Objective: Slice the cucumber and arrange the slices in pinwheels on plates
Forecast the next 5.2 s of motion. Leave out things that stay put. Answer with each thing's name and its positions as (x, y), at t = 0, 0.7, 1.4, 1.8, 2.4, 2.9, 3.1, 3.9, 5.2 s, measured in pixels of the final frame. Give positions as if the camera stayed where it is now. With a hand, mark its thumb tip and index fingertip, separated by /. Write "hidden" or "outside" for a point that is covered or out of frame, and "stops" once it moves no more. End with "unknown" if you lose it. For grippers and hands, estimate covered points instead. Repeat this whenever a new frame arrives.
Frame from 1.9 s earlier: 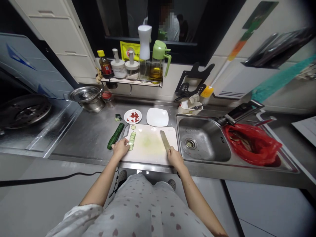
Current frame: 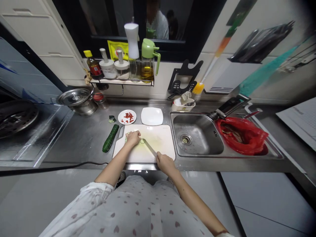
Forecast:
cleaver with black handle: (153, 151) (152, 152) (150, 150) (150, 150) (151, 149) (157, 154) (163, 148) (165, 146) (171, 145)
cucumber slice: (142, 141) (142, 141) (142, 141) (142, 141) (143, 141) (143, 141) (143, 141) (139, 145) (126, 151)
left hand: (140, 138)/(140, 136) (140, 139)/(140, 136) (140, 139)/(140, 136) (140, 139)/(139, 136) (140, 139)/(139, 136) (140, 139)/(140, 136) (140, 138)/(140, 137) (137, 144)/(137, 142) (124, 151)/(124, 148)
right hand: (158, 157)/(157, 157) (158, 158)/(157, 157) (157, 156)/(156, 155) (158, 156)/(155, 155) (162, 151)/(158, 150) (163, 156)/(163, 156) (166, 151)/(167, 150) (167, 151)/(168, 151) (172, 147)/(175, 144)

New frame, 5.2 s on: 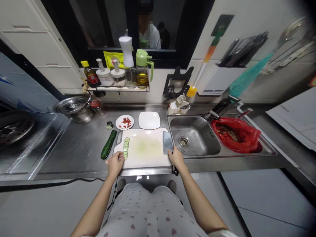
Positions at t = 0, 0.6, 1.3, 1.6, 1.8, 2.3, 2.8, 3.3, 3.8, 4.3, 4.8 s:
white square plate: (149, 120) (149, 120) (149, 120) (149, 120) (149, 120) (150, 120) (150, 120) (148, 136) (146, 143) stops
left hand: (122, 156)/(123, 154) (122, 156)/(123, 153) (141, 140)/(141, 138) (141, 132)/(138, 129) (141, 128)/(138, 125) (142, 129)/(141, 128) (141, 129)/(140, 128) (138, 147)/(136, 146) (137, 155)/(135, 153) (138, 155)/(134, 154) (133, 155)/(131, 155)
right hand: (170, 150)/(173, 147) (170, 150)/(172, 149) (170, 150)/(173, 149) (169, 141)/(171, 137) (164, 129)/(166, 127) (160, 126)/(161, 127) (160, 127)/(161, 128) (159, 144)/(160, 145) (159, 151)/(159, 152) (158, 153)/(158, 153) (159, 151)/(161, 149)

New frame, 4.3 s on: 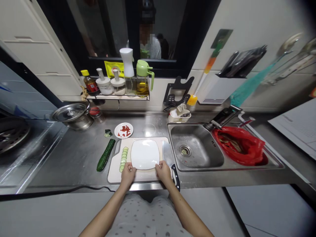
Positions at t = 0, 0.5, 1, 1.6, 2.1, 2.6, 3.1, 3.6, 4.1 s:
cucumber slice: (121, 169) (121, 169) (121, 169) (124, 166) (137, 158) (139, 155) (140, 152) (143, 153) (143, 154)
left hand: (136, 167)/(132, 166) (131, 167)/(128, 166) (120, 169)/(117, 167) (124, 165)/(122, 165) (138, 158)/(136, 157) (138, 152)/(137, 150) (141, 153)/(138, 147) (141, 153)/(141, 148) (140, 153)/(142, 150)
right hand: (158, 165)/(158, 165) (158, 163)/(160, 161) (161, 161)/(161, 157) (158, 159)/(157, 157) (140, 156)/(138, 157) (141, 154)/(139, 155) (143, 154)/(143, 157) (146, 154)/(145, 157) (145, 155)/(145, 154)

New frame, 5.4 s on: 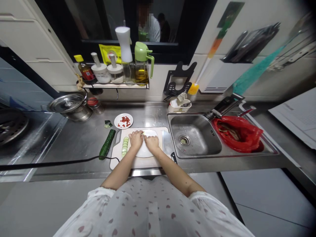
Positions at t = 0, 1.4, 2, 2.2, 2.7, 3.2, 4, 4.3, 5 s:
cucumber slice: hidden hidden hidden hidden (125, 154) (125, 153) (139, 142) stops
left hand: (143, 134)/(143, 133) (143, 133)/(143, 132) (136, 136)/(136, 134) (130, 141)/(130, 139) (123, 153)/(120, 154) (123, 154)/(121, 154) (136, 142)/(135, 140) (138, 140)/(139, 138) (140, 142)/(134, 135)
right hand: (147, 139)/(146, 138) (145, 136)/(146, 137) (149, 137)/(150, 136) (151, 140)/(150, 138) (150, 148)/(148, 148) (150, 149)/(148, 147) (141, 140)/(140, 143) (142, 142)/(141, 143) (140, 143)/(142, 145)

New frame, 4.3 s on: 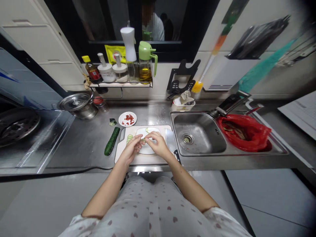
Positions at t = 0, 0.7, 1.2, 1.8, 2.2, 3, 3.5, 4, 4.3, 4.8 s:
cucumber slice: (143, 139) (143, 139) (143, 138) (149, 134) (148, 133) (148, 133) (149, 132) (149, 133) (149, 133) (147, 134)
left hand: (142, 136)/(143, 135) (144, 138)/(139, 132) (144, 137)/(141, 132) (147, 135)/(145, 133) (145, 134)/(144, 132) (144, 133)/(145, 132) (146, 131)/(145, 131) (147, 131)/(146, 131) (146, 132)/(146, 131) (144, 132)/(144, 131)
right hand: (146, 138)/(145, 140) (144, 140)/(146, 141) (144, 138)/(146, 139) (152, 132)/(151, 133) (152, 131)/(150, 132) (151, 130)/(150, 130) (151, 130)/(151, 129) (152, 130)/(152, 129) (150, 133)/(150, 133) (156, 138)/(155, 138)

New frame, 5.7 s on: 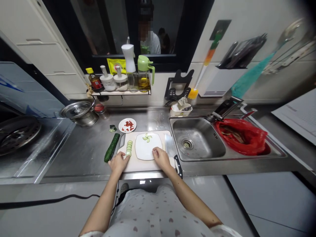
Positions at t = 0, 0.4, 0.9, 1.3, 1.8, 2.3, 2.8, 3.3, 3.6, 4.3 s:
cucumber slice: (128, 154) (130, 154) (130, 153) (131, 150) (140, 147) (142, 145) (144, 143) (144, 143) (145, 144) (152, 149)
left hand: (128, 155)/(125, 156) (127, 155)/(126, 155) (130, 155)/(127, 155) (132, 149)/(129, 149) (142, 147)/(138, 146) (140, 141)/(143, 147) (144, 145)/(142, 144) (145, 146)/(141, 144) (147, 146)/(142, 143) (153, 149)/(150, 145)
right hand: (154, 151)/(152, 151) (154, 152)/(153, 152) (154, 151)/(152, 152) (149, 151)/(147, 149) (143, 145)/(141, 147) (145, 144)/(142, 143) (147, 146)/(145, 145) (147, 147)/(145, 147) (147, 147)/(147, 148) (155, 150)/(154, 152)

